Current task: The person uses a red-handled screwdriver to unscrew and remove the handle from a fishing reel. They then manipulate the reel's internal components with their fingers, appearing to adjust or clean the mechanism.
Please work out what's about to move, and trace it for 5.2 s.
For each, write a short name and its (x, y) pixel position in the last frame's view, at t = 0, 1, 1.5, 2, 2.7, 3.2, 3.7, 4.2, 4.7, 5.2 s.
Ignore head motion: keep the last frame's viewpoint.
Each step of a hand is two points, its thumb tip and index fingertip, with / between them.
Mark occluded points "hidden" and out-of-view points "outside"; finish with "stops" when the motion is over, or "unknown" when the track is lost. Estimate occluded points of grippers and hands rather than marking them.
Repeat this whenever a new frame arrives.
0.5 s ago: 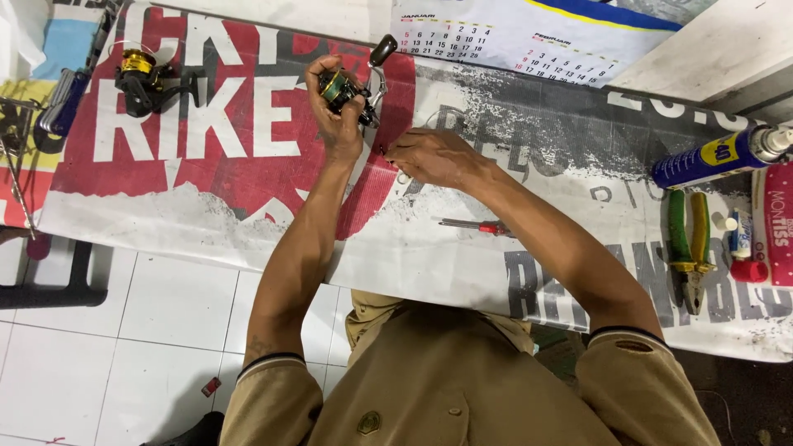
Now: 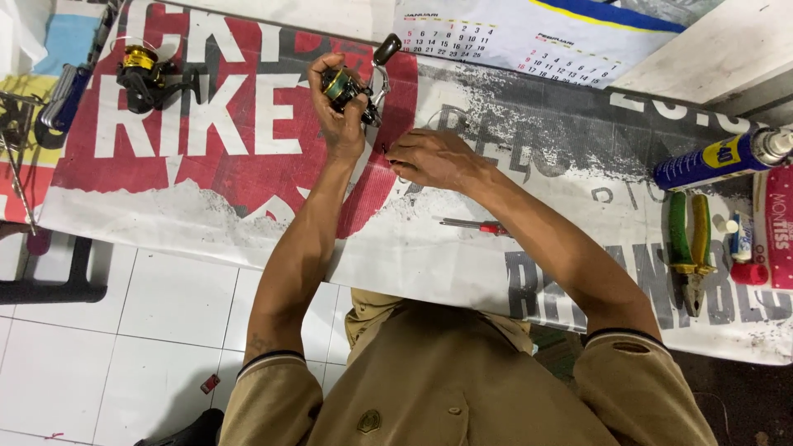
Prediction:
left hand: (361, 93)/(340, 64) (365, 94)/(341, 58) (356, 97)/(343, 59) (359, 98)/(344, 65) (361, 97)/(348, 65) (363, 96)/(349, 65) (361, 97)/(348, 65) (361, 96)/(346, 63) (367, 101)/(355, 64) (369, 101)/(356, 57)
right hand: (390, 167)/(385, 158) (393, 165)/(388, 160) (401, 160)/(394, 153) (397, 159)/(385, 157) (397, 161)/(389, 156) (391, 161)/(395, 159) (394, 159)/(396, 155) (397, 155)/(398, 152) (397, 138)/(390, 121) (395, 132)/(383, 121)

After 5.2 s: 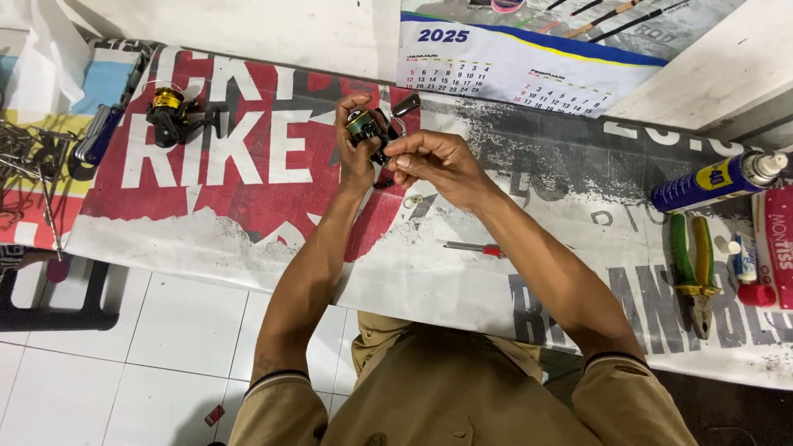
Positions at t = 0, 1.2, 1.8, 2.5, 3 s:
black fishing reel with green spool: (370, 129) (387, 137) (393, 139) stops
left hand: (376, 133)/(364, 94) (396, 144)/(382, 89) (407, 148)/(394, 86) (410, 159)/(399, 87) (410, 157)/(401, 94)
right hand: (399, 160)/(389, 150) (409, 135)/(397, 140) (415, 141)/(409, 138) (419, 147)/(418, 143) (415, 148)/(418, 147)

